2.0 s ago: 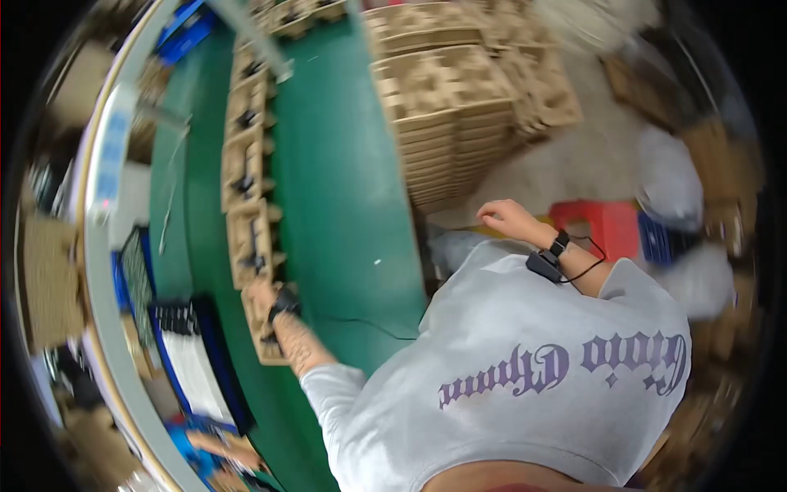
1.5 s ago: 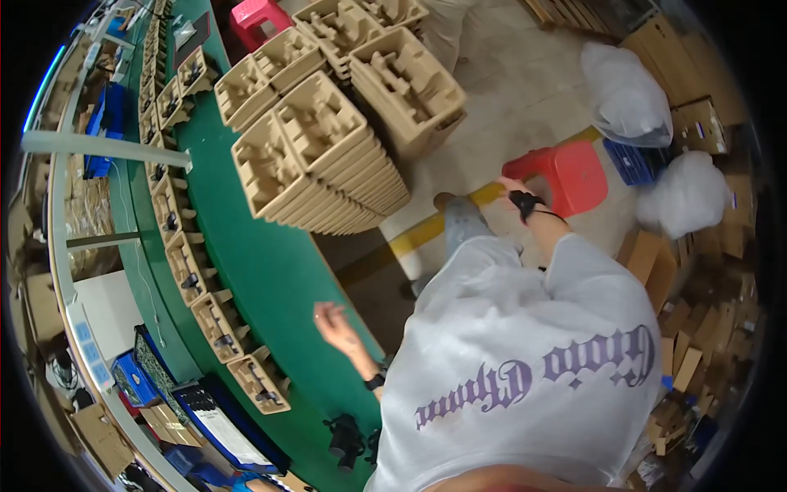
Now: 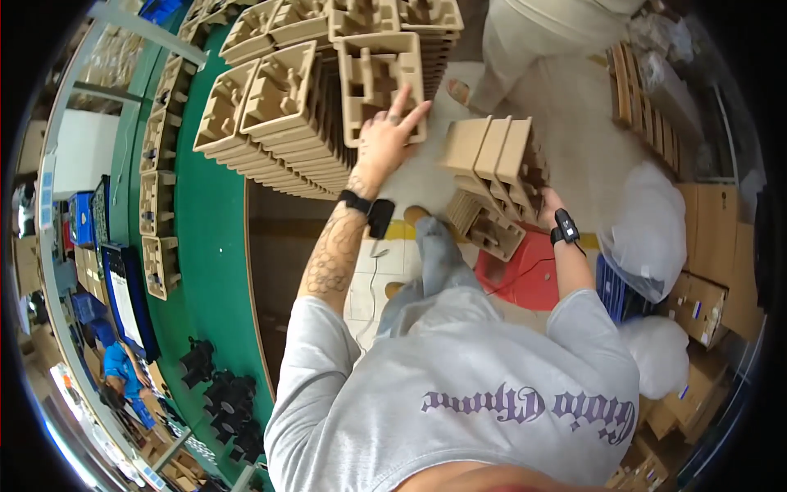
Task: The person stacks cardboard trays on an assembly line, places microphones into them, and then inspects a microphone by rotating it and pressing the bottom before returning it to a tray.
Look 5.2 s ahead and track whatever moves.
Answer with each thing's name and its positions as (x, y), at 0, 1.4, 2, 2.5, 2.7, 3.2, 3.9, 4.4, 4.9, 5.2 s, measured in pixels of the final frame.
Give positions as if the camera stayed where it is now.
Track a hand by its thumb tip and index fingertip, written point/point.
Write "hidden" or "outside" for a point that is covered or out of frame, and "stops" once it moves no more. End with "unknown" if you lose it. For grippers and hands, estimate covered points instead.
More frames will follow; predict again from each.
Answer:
long stack of cardboard trays: (486, 225) (486, 225) (481, 239) (490, 228) (506, 222) (497, 59) (175, 99) (186, 140) stops
molded cardboard tray: (523, 170) (488, 260) (318, 313) (332, 320) (334, 323) (300, 338) (230, 276) (211, 295) (192, 314) (170, 325)
molded cardboard tray: (498, 165) hidden (353, 289) (367, 294) (358, 297) (294, 330) (216, 264) (185, 270) (163, 313) (141, 326)
molded cardboard tray: (473, 156) hidden (363, 285) (376, 287) (369, 286) (306, 295) (232, 239) (204, 232) (170, 280) (141, 292)
left hand: (408, 140)/(429, 102) (449, 251)/(439, 210) (339, 325)/(342, 314) (347, 334)/(348, 322) (340, 347)/(342, 332) (323, 368)/(315, 348) (245, 310)/(242, 294) (225, 310)/(229, 293) (169, 324)/(164, 320) (157, 306)/(150, 297)
right hand: (535, 187)/(529, 185) (525, 269)/(526, 248) (496, 274)/(486, 271) (506, 256)/(501, 251) (535, 271)/(524, 264) (595, 185)/(578, 154) (178, 104)/(190, 71) (199, 230)/(159, 233) (191, 241)/(162, 260) (156, 257)/(119, 275)

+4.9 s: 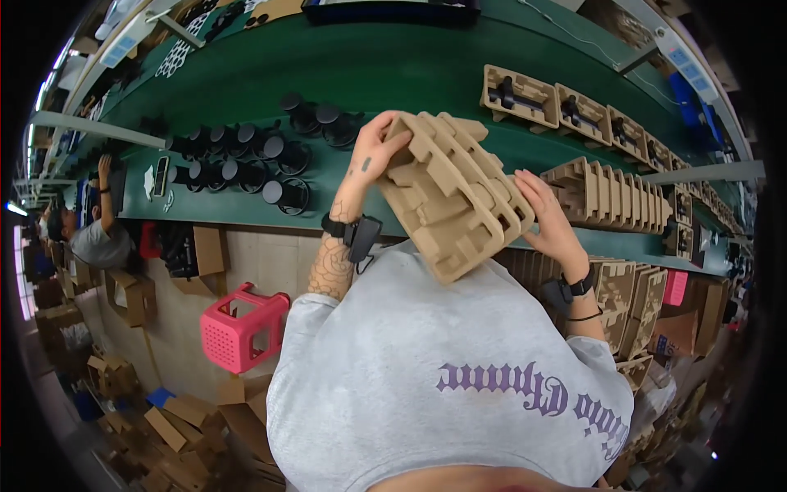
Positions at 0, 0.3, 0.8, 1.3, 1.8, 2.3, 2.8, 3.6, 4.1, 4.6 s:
molded cardboard tray: (437, 203) (437, 181) (422, 209) (406, 205) (370, 189) (358, 182) (344, 178) stops
molded cardboard tray: (465, 188) (470, 167) (475, 216) (433, 210) (456, 204) (471, 187) (469, 175) (446, 139) stops
molded cardboard tray: (488, 181) (496, 143) (495, 216) (455, 212) (483, 209) (496, 196) (505, 199) (480, 197) stops
black microphone: (287, 194) (287, 194) (287, 194) (287, 194) (287, 194) (287, 194) (287, 194) (287, 194) (272, 188) (261, 203)
left hand: (411, 134)/(413, 119) (463, 155)/(482, 153) (453, 245)/(460, 247) (414, 193)/(415, 196) (373, 176)/(381, 179) (430, 182)/(415, 187) (472, 154)/(467, 162) (490, 142)/(485, 141) (293, 176)/(277, 165) (268, 179)/(265, 149)
right hand: (524, 224)/(517, 180) (526, 178)/(527, 106) (503, 258)/(478, 182) (452, 247)/(435, 182) (486, 250)/(466, 175) (489, 233)/(494, 163) (510, 241)/(516, 158) (494, 237)/(505, 215) (355, 127)/(358, 87) (362, 144)/(365, 116)

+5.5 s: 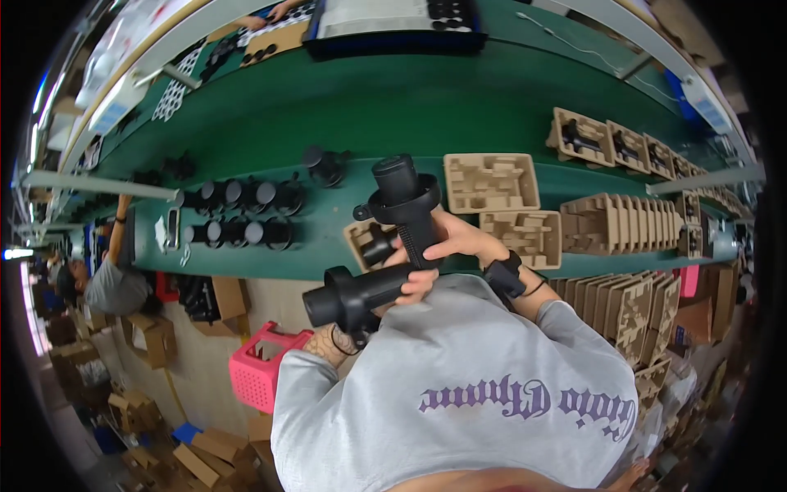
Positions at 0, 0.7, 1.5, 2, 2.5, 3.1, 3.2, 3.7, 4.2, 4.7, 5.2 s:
molded cardboard tray: (373, 244) (373, 244) (373, 244) (373, 244) (407, 228) (362, 241) (360, 247) (343, 260) (336, 260) (393, 106) (409, 109)
molded cardboard tray: (491, 182) (491, 182) (491, 182) (491, 182) (498, 186) (452, 210) (451, 212) (429, 229) (430, 235) (519, 115) (487, 114)
molded cardboard tray: (521, 239) (521, 239) (521, 239) (521, 239) (521, 239) (521, 239) (521, 239) (540, 232) (517, 210) (590, 135) (552, 126)
black microphone: (379, 245) (379, 245) (379, 245) (379, 245) (406, 235) (363, 246) (359, 252) (340, 264) (335, 266) (392, 118) (405, 112)
black microphone: (405, 209) (483, 185) (485, 190) (485, 190) (484, 191) (444, 217) (441, 219) (421, 233) (423, 240) (508, 121) (482, 120)
black microphone: (359, 296) (368, 251) (509, 255) (527, 249) (530, 252) (530, 252) (530, 252) (538, 236) (514, 215) (587, 136) (549, 129)
left hand: (411, 238)/(438, 257) (389, 240)/(407, 231) (501, 256)/(504, 242) (501, 259)/(502, 241) (446, 248)/(430, 240) (384, 265)/(380, 249) (392, 237)/(381, 246) (384, 243)/(373, 253) (383, 246)/(369, 253) (443, 105)/(418, 116) (447, 117)/(427, 117)
right hand: (421, 254)/(403, 220) (503, 191)/(485, 165) (524, 271)/(521, 257) (517, 244)/(523, 236) (483, 220)/(490, 188) (448, 249)/(437, 233) (465, 253)/(468, 236) (499, 245)/(507, 232) (467, 235)/(479, 221) (550, 130)/(558, 118) (517, 129)/(524, 126)

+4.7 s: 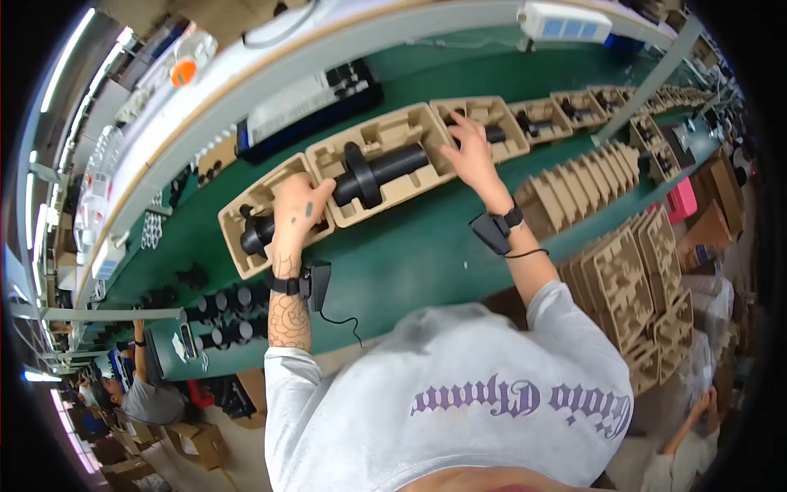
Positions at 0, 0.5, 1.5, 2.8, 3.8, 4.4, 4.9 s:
long stack of cardboard trays: (580, 187) (580, 187) (577, 187) (562, 200) stops
molded cardboard tray: (274, 216) (328, 187) (371, 171) stops
molded cardboard tray: (381, 164) (391, 166) (441, 147) stops
molded cardboard tray: (481, 130) (466, 132) (504, 129) stops
molded cardboard tray: hidden hidden (532, 197) (419, 255) (402, 292) (333, 315) (311, 309)
molded cardboard tray: hidden hidden hidden (439, 247) (421, 289) (425, 276) (431, 282)
molded cardboard tray: hidden hidden hidden (458, 238) (444, 284) (446, 269) (453, 278)
molded cardboard tray: hidden hidden hidden (476, 230) (463, 278) (465, 260) (472, 271)
molded cardboard tray: hidden hidden hidden (499, 216) (489, 268) (490, 246) (497, 258)
black microphone: (273, 228) (324, 192) (367, 175) stops
black microphone: (379, 172) (394, 167) (437, 151) stops
black microphone: (477, 133) (463, 139) (501, 132) stops
left hand: (327, 185)/(316, 203) (369, 177)/(353, 185) (546, 211)/(542, 227) (440, 302)/(439, 296) (409, 293)/(414, 298) (365, 297)/(364, 310) (436, 276)/(440, 283)
right hand: (439, 150)/(444, 133) (433, 157)/(438, 150) (553, 171)/(559, 166) (545, 235)/(539, 222) (457, 301)/(422, 254) (472, 295)/(428, 248) (492, 302)/(450, 247)

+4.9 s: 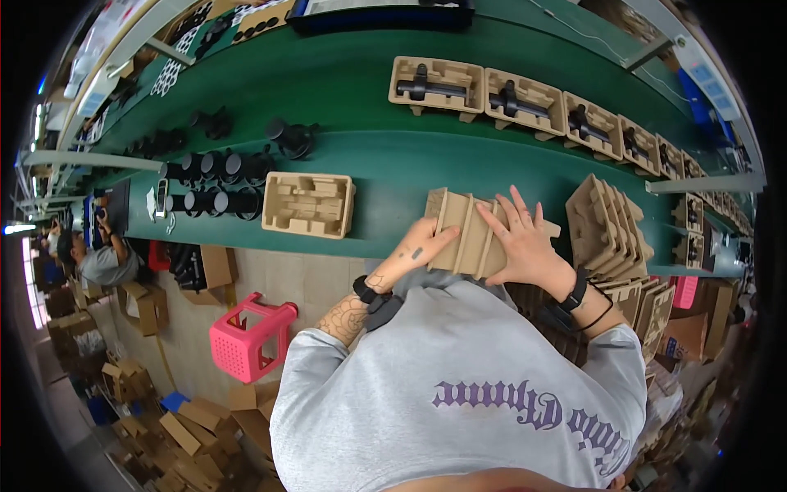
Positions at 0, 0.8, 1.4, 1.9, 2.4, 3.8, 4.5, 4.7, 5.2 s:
molded cardboard tray: (448, 230) (402, 157) (389, 152) stops
molded cardboard tray: (471, 237) (493, 218) (498, 236) (465, 238) (409, 227) (394, 227) stops
molded cardboard tray: (493, 241) (511, 228) (523, 245) (515, 252) (510, 222) (487, 152) (505, 166) stops
molded cardboard tray: (524, 242) (540, 240) (548, 251) (543, 260) (540, 231) (497, 241) (506, 236) stops
black microphone: (239, 202) (239, 202) (239, 202) (239, 202) (239, 202) (239, 202) (240, 201) (240, 201) (270, 192)
left hand: (454, 227)/(453, 235) (439, 160)/(432, 158) (505, 228)/(496, 241) (467, 231)/(476, 226) (461, 252)/(454, 241) (535, 182)/(528, 158) (260, 119)/(263, 112) (233, 171)/(213, 165) (243, 219)/(264, 217)
right hand: (496, 282)/(485, 205) (498, 264)/(506, 192) (552, 286)/(552, 211) (556, 303)/(541, 230) (556, 275)/(543, 197) (514, 287)/(531, 257) (526, 277)/(535, 244) (461, 263)/(466, 228) (274, 241)/(281, 197)

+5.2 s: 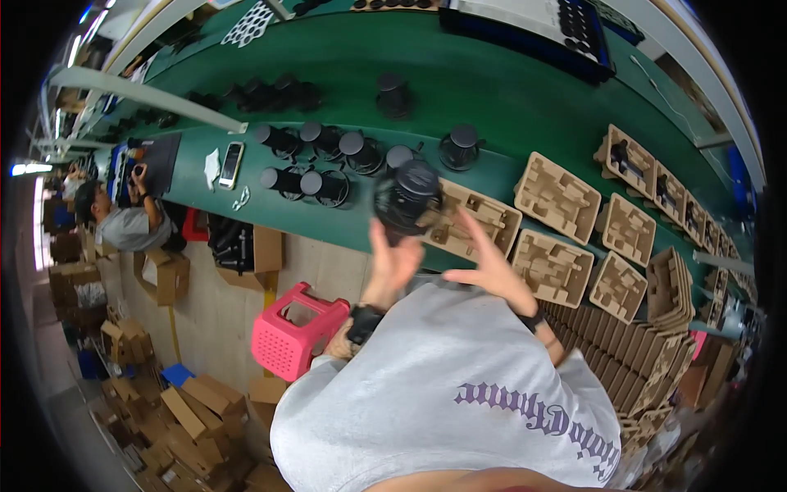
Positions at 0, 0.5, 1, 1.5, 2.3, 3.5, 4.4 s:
black microphone: (408, 199) (455, 224) (463, 224) stops
black microphone: (402, 160) (402, 160) (402, 160) (393, 166) (548, 191) stops
black microphone: (460, 146) (460, 146) (460, 146) (460, 146) (460, 146) (545, 270) (551, 276)
left hand: (376, 226)/(400, 227) (432, 226)/(435, 199) (453, 225)/(458, 191) (408, 166)/(399, 147) (542, 194)/(554, 170) (524, 259)/(541, 244) (335, 181)/(321, 173)
right hand: (448, 268)/(456, 217) (466, 241)/(466, 211) (481, 237)/(482, 215) (498, 253)/(495, 235) (552, 206)/(557, 180) (542, 287)/(554, 263) (354, 163)/(354, 124)

